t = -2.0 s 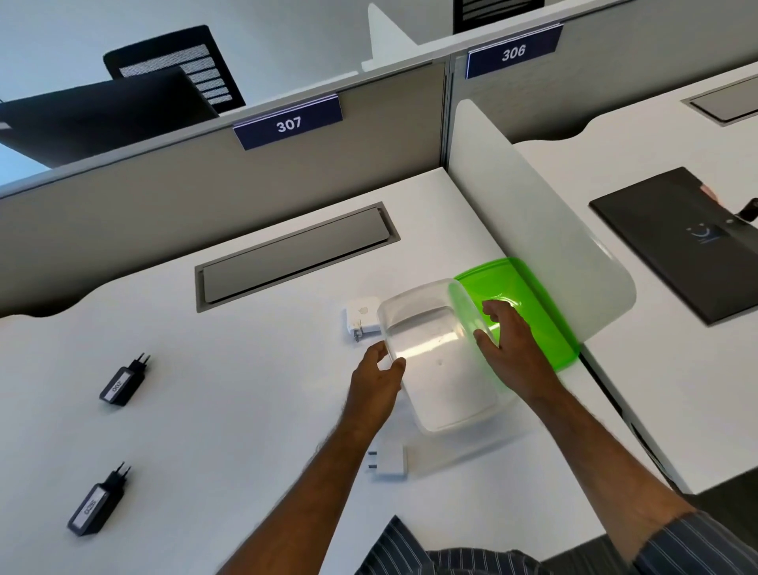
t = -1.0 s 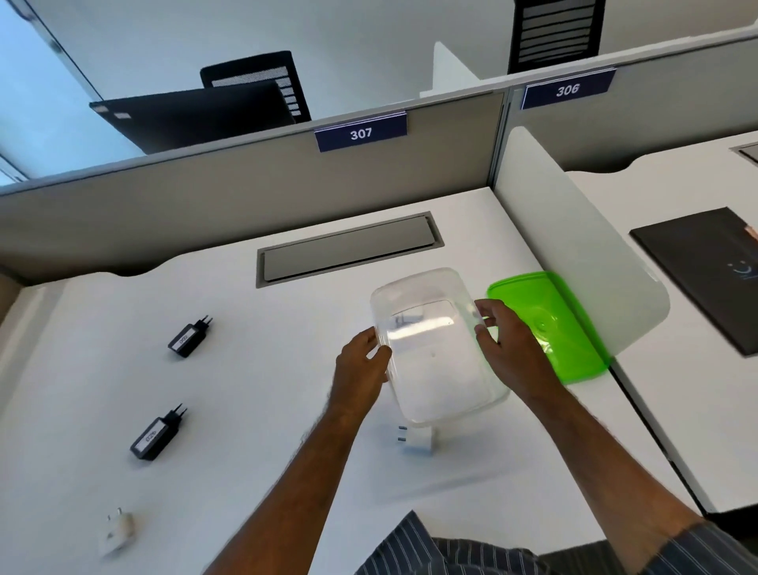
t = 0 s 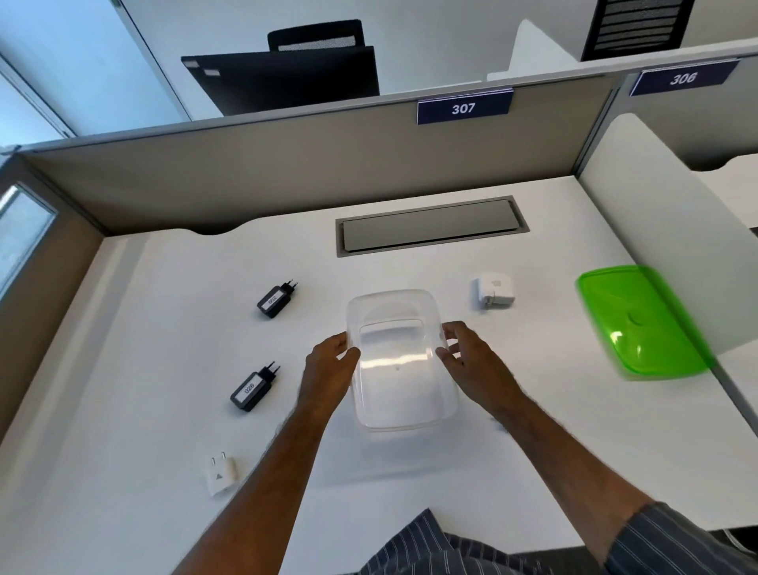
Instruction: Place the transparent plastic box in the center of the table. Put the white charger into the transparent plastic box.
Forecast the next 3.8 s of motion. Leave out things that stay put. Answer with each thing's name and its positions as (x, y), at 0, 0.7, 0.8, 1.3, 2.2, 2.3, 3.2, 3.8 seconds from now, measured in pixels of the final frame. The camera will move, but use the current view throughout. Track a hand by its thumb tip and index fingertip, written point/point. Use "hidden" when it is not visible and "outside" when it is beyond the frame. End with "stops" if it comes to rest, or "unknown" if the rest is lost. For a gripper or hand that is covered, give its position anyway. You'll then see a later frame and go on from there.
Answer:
transparent plastic box: (400, 359) (382, 364) stops
large white charger: (495, 289) (495, 289) (495, 289) (495, 289) (487, 288) (487, 288) (443, 298) (364, 373)
left hand: (355, 351)/(357, 338) (338, 355)/(338, 343) (328, 351)/(329, 342) (320, 392)/(306, 364) stops
right hand: (439, 349)/(440, 336) (415, 353)/(421, 338) (419, 347)/(425, 333) (461, 331)/(468, 313) (495, 303)/(488, 283) (498, 302)/(488, 283) (436, 326)/(442, 283) (371, 398)/(360, 355)

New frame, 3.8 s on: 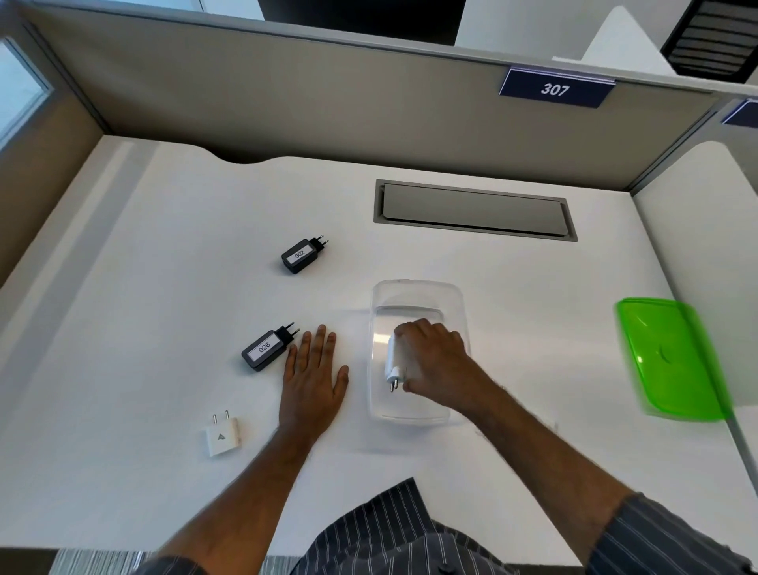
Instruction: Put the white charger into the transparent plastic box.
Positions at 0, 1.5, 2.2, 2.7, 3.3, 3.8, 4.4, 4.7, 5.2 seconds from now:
large white charger: (399, 359) (393, 388) stops
small white charger: (540, 427) (540, 427) (540, 427) (539, 426) (496, 364) (437, 381) (434, 395) (431, 399) (437, 396)
left hand: (339, 368)/(326, 334) (339, 370)/(327, 337) (346, 383)/(328, 350) (353, 403)/(332, 367) (350, 401)/(332, 366) (348, 397)/(331, 364) stops
right hand: (405, 387)/(400, 339) (404, 388)/(406, 344) (528, 433)/(533, 398) (538, 443)/(536, 413) (490, 380)/(489, 346) (447, 379)/(437, 372) (453, 390)/(445, 394) (447, 398)/(440, 392) (381, 304)/(381, 293)

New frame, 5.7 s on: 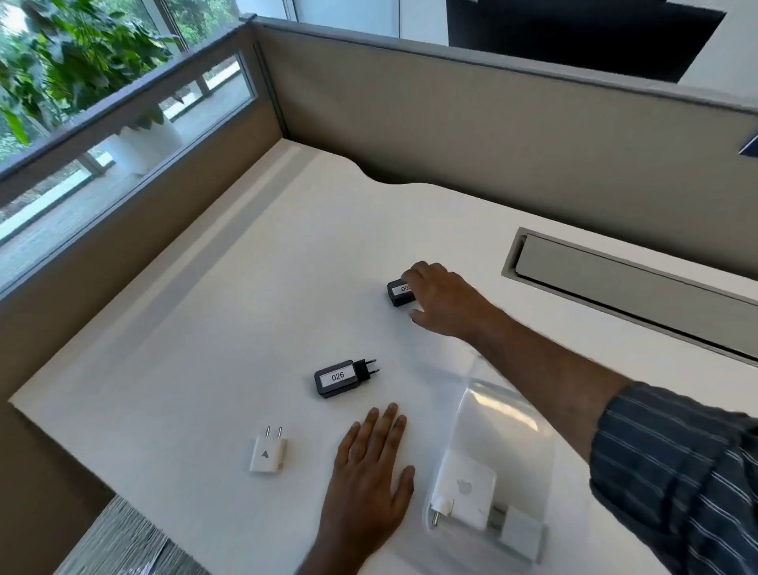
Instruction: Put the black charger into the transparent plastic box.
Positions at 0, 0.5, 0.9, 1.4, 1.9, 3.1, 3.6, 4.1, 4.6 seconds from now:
black charger labeled 002: (404, 290) (402, 292) (404, 295) (435, 323) (506, 431) (473, 454) stops
right hand: (417, 309)/(412, 281) (424, 298)/(407, 279) (419, 301)/(410, 284) (437, 344)/(440, 313) (514, 457)/(512, 424) (492, 421)/(488, 407) (371, 383)/(366, 359) (352, 386)/(340, 363) (350, 386)/(351, 356)

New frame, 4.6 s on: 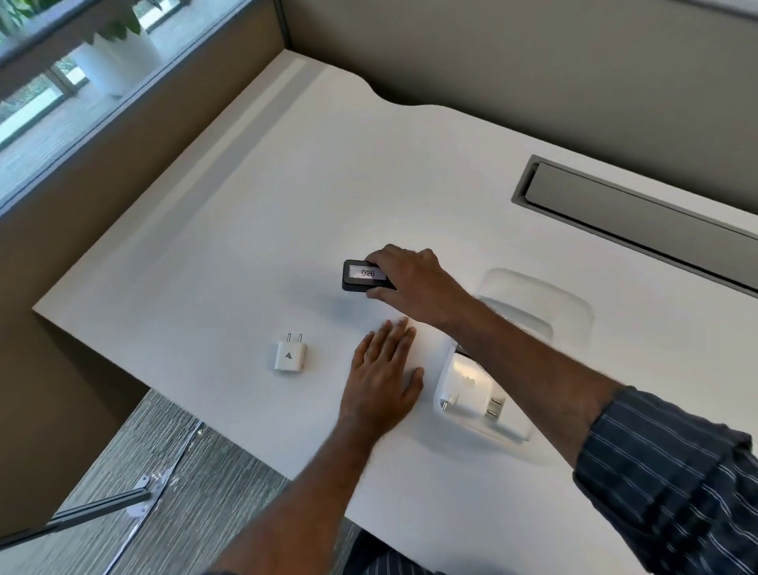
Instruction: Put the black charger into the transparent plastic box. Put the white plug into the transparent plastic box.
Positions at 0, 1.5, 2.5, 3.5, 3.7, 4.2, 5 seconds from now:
black charger labeled 026: (366, 275) (488, 326) stops
white plug with triangle logo: (289, 356) (289, 356) (289, 356) (289, 356) (289, 353) (309, 340) (523, 369)
left hand: (415, 365)/(406, 328) (415, 367)/(409, 327) (413, 369)/(410, 329) (253, 321)/(252, 288) (252, 322)/(250, 289) (267, 319)/(265, 289) (356, 323)/(356, 291)
right hand: (370, 291)/(370, 266) (495, 337)/(494, 319) (458, 350)/(461, 329) (294, 370)/(300, 330) (287, 374)/(291, 334) (305, 360)/(308, 324) (510, 390)/(534, 362)

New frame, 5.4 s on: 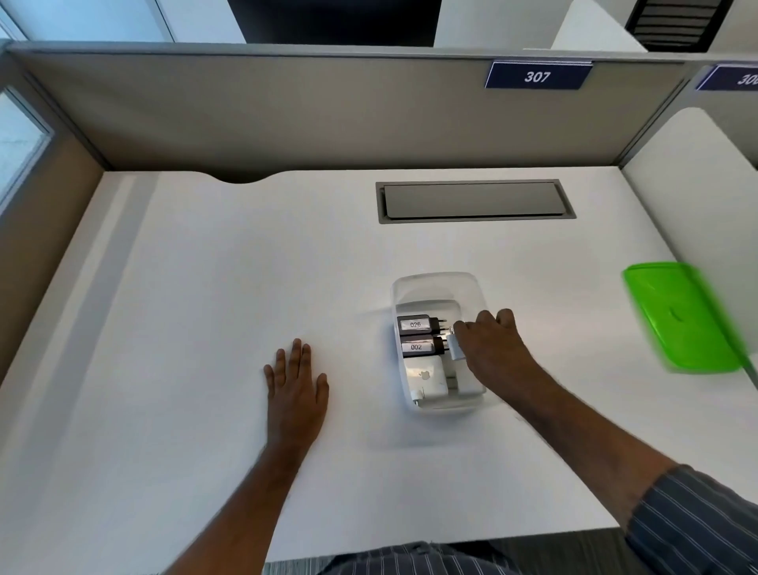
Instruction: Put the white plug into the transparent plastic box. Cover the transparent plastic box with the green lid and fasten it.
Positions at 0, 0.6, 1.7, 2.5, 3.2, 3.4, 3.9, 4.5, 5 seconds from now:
green plastic lid: (683, 317) (683, 317) (683, 317) (683, 317) outside outside outside outside outside
left hand: (320, 379)/(303, 351) (320, 379)/(304, 351) (424, 332)/(411, 295) (623, 339)/(602, 304) (686, 323)/(653, 312) (676, 321)/(640, 311) (696, 324)/(687, 318) (690, 307)/(706, 297) (537, 300)/(565, 287)
right hand: (496, 360)/(476, 350) (504, 366)/(486, 365) (556, 370)/(561, 353) (683, 370)/(694, 349) (702, 368)/(715, 348) (702, 371)/(714, 353) (732, 368)/(739, 349) outside (644, 319)/(636, 300)

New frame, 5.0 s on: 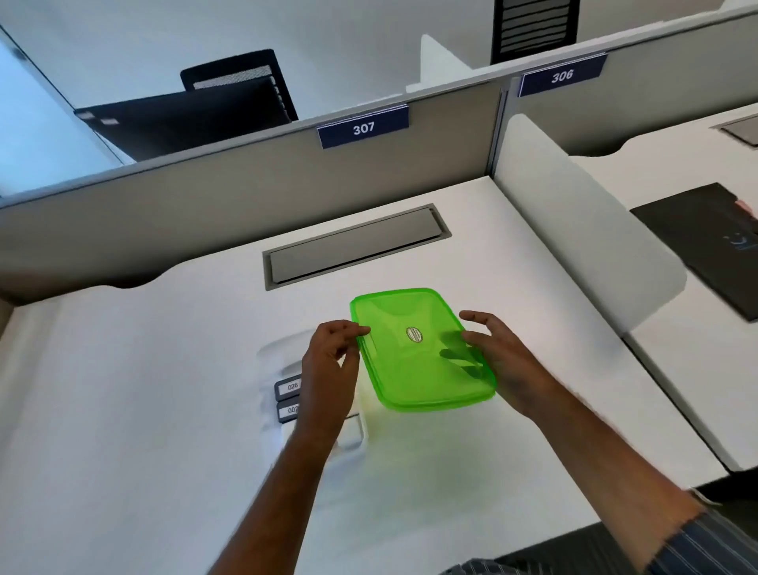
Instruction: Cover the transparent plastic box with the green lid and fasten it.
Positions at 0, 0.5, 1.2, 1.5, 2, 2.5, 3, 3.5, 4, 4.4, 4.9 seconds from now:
green plastic lid: (422, 349) (336, 392) (309, 397) stops
left hand: (350, 347)/(366, 330) (267, 378)/(259, 366) (248, 387)/(230, 375) (253, 387)/(238, 375) (255, 389)/(241, 377) (256, 389)/(240, 376) (258, 393)/(243, 378) (275, 457)/(265, 470) (280, 465)/(262, 479) stops
right hand: (462, 337)/(457, 319) (367, 372)/(366, 343) (326, 377)/(328, 350) (332, 378)/(334, 354) (302, 371)/(314, 331) (282, 378)/(307, 329) (286, 376)/(309, 331) (290, 377)/(310, 334) (298, 371)/(313, 338) (328, 399)/(353, 392) (335, 440)/(371, 458)

